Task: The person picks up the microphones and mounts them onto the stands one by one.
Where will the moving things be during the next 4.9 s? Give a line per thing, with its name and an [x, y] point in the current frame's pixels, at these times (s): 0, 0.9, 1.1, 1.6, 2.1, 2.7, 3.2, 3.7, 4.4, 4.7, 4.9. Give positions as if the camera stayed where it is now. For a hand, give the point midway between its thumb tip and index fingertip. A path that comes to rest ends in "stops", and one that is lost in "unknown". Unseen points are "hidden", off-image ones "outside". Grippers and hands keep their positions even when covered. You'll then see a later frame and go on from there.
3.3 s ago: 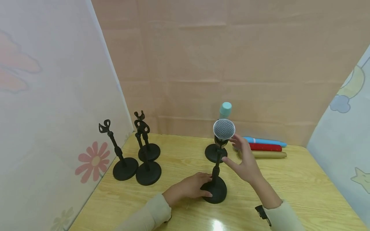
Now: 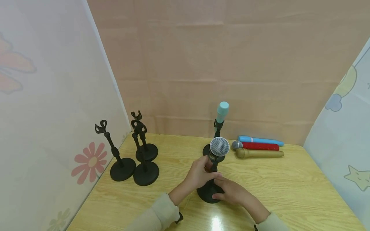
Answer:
silver-headed microphone: [219, 148] [218, 148] [218, 148] [218, 148] [218, 148] [211, 143] [209, 139] [204, 134] [199, 128] [197, 126] [197, 125]
black microphone stand: [213, 176] [213, 176] [213, 176] [213, 174] [213, 174] [207, 169] [205, 165] [201, 159] [198, 152] [196, 150] [196, 149]
left hand: [221, 173] [220, 174] [221, 174] [212, 179] [210, 188] [207, 184] [205, 181] [202, 175] [199, 169] [197, 166] [197, 165]
right hand: [216, 191] [216, 192] [216, 192] [216, 191] [217, 191] [212, 185] [210, 181] [207, 175] unknown

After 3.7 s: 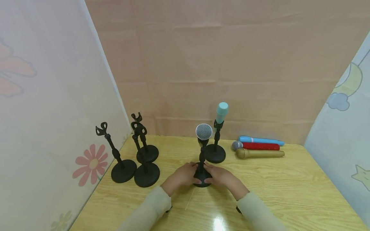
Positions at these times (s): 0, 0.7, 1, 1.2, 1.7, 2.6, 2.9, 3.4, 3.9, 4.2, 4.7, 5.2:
silver-headed microphone: [204, 134] [199, 128] [197, 127] [197, 126] [195, 122] [193, 117] stops
black microphone stand: [202, 159] [199, 153] [196, 150] [196, 150] [195, 145] [193, 139] stops
left hand: [202, 176] [199, 170] [198, 167] [197, 166] [196, 161] [195, 155] [194, 155] [193, 155] [191, 165] [190, 170] [184, 177] [177, 184]

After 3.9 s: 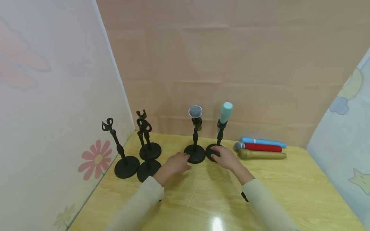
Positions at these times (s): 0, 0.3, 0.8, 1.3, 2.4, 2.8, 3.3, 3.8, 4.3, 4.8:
gold microphone: [262, 155] [262, 155] [262, 155] [262, 155] [262, 155] [262, 155] [262, 155] [262, 159] [261, 153] [265, 146]
black microphone stand: [145, 151] [145, 151] [145, 151] [145, 151] [145, 151] [145, 151] [145, 152] [145, 151] [151, 153] [157, 155]
left hand: [193, 164] [192, 168] [187, 175] [179, 182] [151, 179] [148, 175] [149, 171] [151, 173] [156, 175] [163, 178]
right hand: [214, 154] [223, 156] [243, 156] [257, 158] [267, 159] [267, 160] [269, 158] [267, 160] [267, 159] [262, 149]

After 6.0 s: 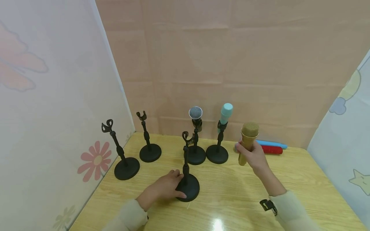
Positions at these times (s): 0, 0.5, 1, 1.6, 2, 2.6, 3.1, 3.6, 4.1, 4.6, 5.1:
gold microphone: [247, 142] [242, 138] [236, 134] [228, 128] [225, 125] [223, 127] [221, 128] [223, 132] stops
black microphone stand: [186, 167] [192, 170] [199, 170] [206, 172] [209, 172] [212, 172] stops
left hand: [188, 189] [194, 190] [200, 191] [207, 193] [210, 194] stops
right hand: [242, 145] [235, 142] [230, 138] [222, 132] [219, 129] [211, 135] [212, 135] [212, 138] [212, 138] [219, 138] [223, 155]

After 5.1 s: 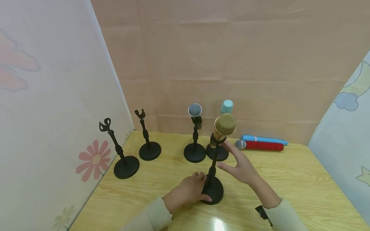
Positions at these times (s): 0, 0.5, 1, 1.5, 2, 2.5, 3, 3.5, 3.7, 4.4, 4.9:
left hand: [212, 192] [212, 191] [212, 191] [211, 191] [211, 191] [211, 190] [212, 180] [217, 175] stops
right hand: [223, 154] [222, 166] [219, 176] [213, 185] [215, 189] [215, 191] stops

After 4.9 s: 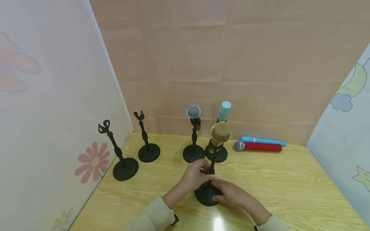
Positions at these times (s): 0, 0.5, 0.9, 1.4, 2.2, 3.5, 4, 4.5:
gold microphone: [219, 136] [217, 148] [217, 148] [217, 148] [217, 148] [196, 138] [185, 132] [176, 128]
black microphone stand: [211, 173] [211, 176] [211, 176] [211, 176] [211, 176] [194, 166] [185, 160] [178, 157]
left hand: [217, 177] [217, 177] [219, 176] [220, 176] [210, 192] [194, 182] [186, 177] [180, 173]
right hand: [215, 193] [215, 193] [215, 193] [215, 194] [215, 194] [198, 183] [189, 177] [182, 173]

